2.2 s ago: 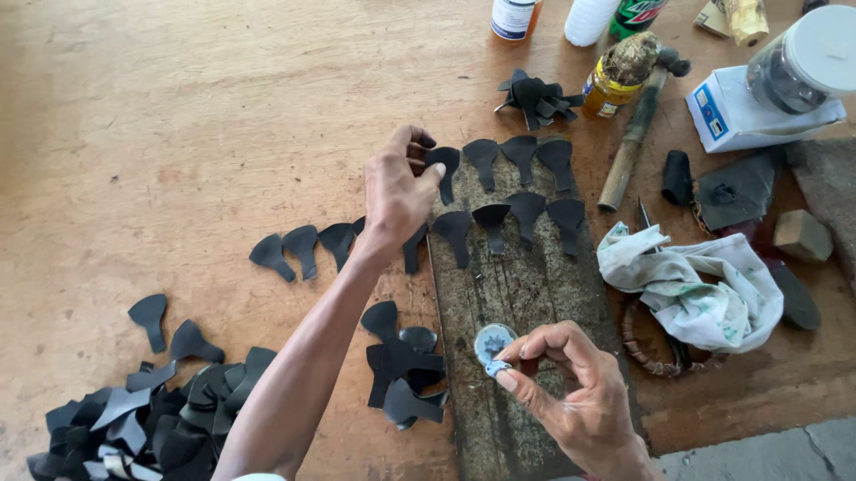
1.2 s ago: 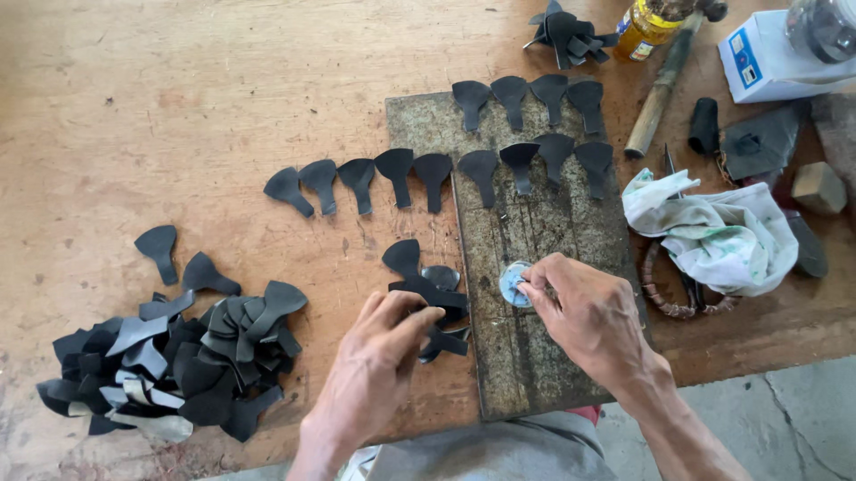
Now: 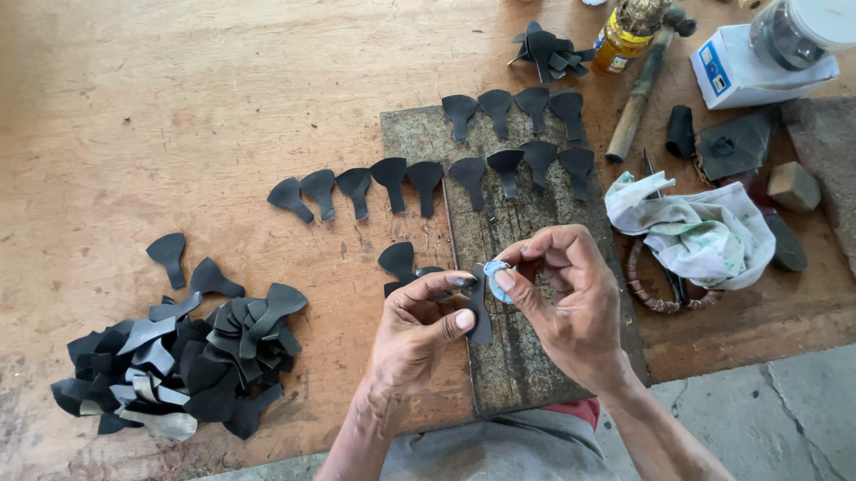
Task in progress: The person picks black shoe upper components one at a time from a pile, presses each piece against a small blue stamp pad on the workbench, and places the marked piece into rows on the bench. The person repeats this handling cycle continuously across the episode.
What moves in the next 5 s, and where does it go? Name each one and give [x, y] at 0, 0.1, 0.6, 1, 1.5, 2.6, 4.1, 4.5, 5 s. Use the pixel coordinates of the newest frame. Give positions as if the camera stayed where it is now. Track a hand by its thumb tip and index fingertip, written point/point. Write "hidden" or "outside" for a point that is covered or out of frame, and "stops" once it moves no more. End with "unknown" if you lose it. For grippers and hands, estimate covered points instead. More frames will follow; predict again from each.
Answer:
small blue applicator: [496, 269] [493, 273] [489, 284] [486, 292] [484, 323] [492, 273] [493, 277] [482, 298] [493, 275]
black fan-shaped shoe piece: [477, 305] [478, 304] [476, 297] [476, 293] [467, 282] [461, 281] [468, 293] [466, 278] [467, 277]
left hand: [467, 317]/[468, 282] [466, 314]/[467, 279] [465, 304]/[466, 271] [462, 299]/[464, 269] [454, 289]/[452, 259] [455, 284]/[447, 268] [462, 293]/[460, 256] [455, 280]/[455, 258] [456, 279]/[456, 261]
right hand: [503, 278]/[529, 257] [503, 281]/[526, 260] [495, 296]/[519, 274] [497, 301]/[520, 277] [494, 325]/[514, 297] [507, 279]/[533, 255] [503, 288]/[530, 263] [490, 304]/[515, 279] [505, 287]/[531, 262]

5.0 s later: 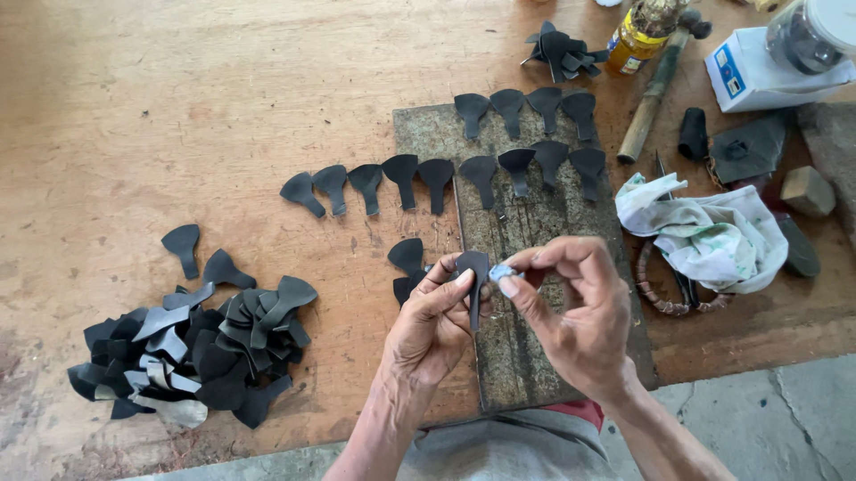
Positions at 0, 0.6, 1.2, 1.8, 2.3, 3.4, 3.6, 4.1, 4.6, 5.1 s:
small blue applicator: [502, 273] [498, 278] [481, 305] [479, 329] [543, 287] [521, 275] [522, 276] [532, 269] [522, 265] [537, 265]
black fan-shaped shoe piece: [475, 275] [473, 271] [469, 268] [470, 260] [428, 125] stops
black fan-shaped shoe piece: hidden hidden hidden hidden [432, 331] [435, 333] [428, 326] [467, 273] [489, 285] [441, 278]
left hand: [464, 277]/[465, 259] [462, 271]/[460, 254] [460, 269]/[457, 251] [461, 259]/[454, 240] [424, 133]/[420, 109] [437, 347]/[435, 330] [441, 340]/[438, 322] [459, 293]/[463, 270] [472, 293]/[472, 255] [439, 296]/[435, 286]
right hand: [513, 284]/[540, 261] [504, 287]/[529, 268] [492, 305]/[515, 287] [491, 333]/[502, 316] [554, 298]/[565, 274] [521, 282]/[533, 264] [525, 287]/[534, 266] [537, 279]/[553, 259] [528, 272]/[546, 252] [544, 273]/[562, 253]

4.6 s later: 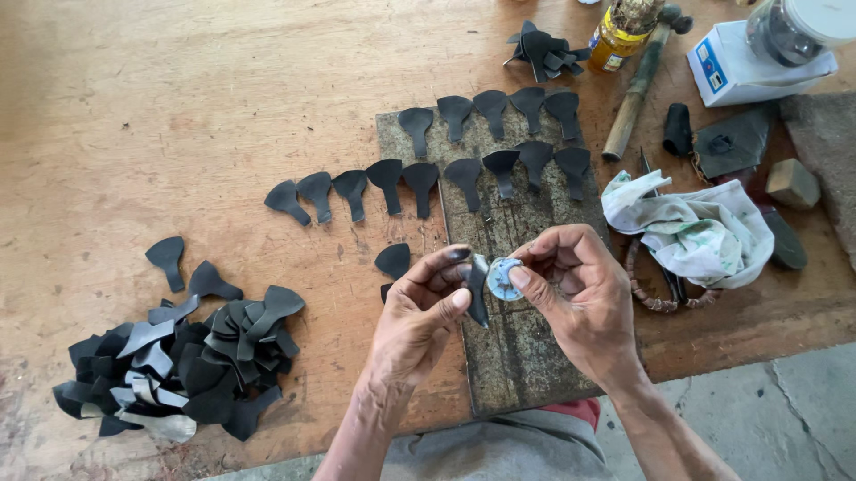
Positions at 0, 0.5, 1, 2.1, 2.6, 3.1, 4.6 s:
small blue applicator: [510, 267] [525, 266] [525, 269] [507, 257] [503, 265] [501, 270] [482, 286]
black fan-shaped shoe piece: [477, 287] [430, 282] [428, 312] [479, 281] [478, 281] [474, 283] [460, 262]
left hand: [462, 296]/[460, 258] [429, 300]/[426, 290] [421, 305]/[424, 291] [465, 296]/[466, 264] [463, 295]/[466, 265] [462, 292]/[461, 264] [451, 271]/[438, 245]
right hand: [516, 274]/[534, 253] [532, 274]/[550, 253] [531, 276]/[550, 257] [514, 261]/[533, 238] [512, 270]/[533, 246] [508, 280]/[528, 254] [490, 294]/[510, 273]

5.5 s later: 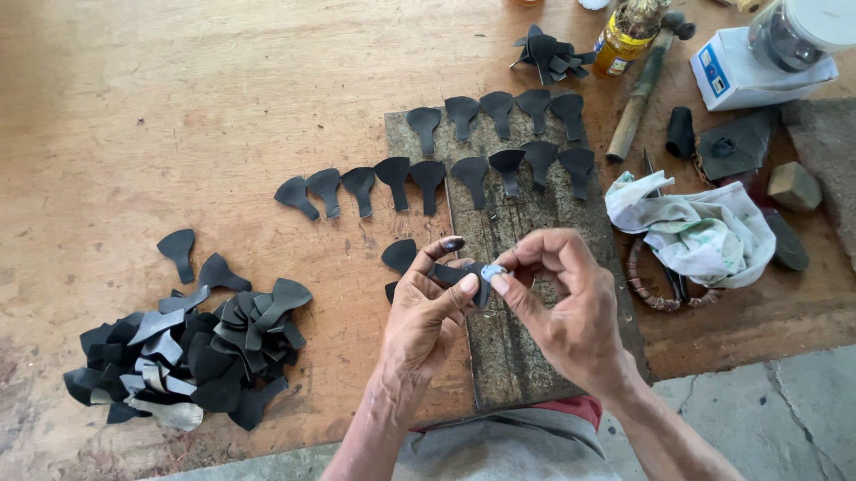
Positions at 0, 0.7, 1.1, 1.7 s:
small blue applicator: [492, 273] [486, 295] [499, 270] [497, 267]
right hand: [502, 282]/[524, 258] [494, 306]/[515, 283] [508, 280]/[532, 259] [503, 279]/[531, 254]

